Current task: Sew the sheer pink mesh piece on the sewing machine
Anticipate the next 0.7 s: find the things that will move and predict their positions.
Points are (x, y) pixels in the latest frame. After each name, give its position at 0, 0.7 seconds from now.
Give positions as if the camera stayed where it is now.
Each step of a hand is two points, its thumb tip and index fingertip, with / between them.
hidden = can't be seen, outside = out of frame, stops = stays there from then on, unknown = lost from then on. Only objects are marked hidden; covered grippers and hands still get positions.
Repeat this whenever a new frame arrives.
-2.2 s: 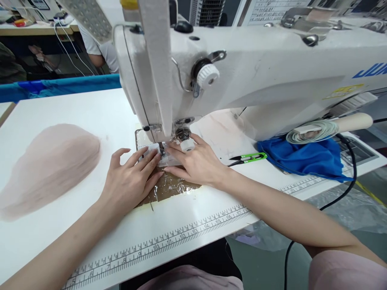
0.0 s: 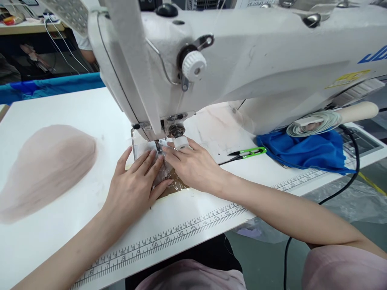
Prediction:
left hand: (170, 178)/(163, 157) (153, 174)/(159, 173)
right hand: (175, 159)/(166, 156) (168, 165)/(164, 167)

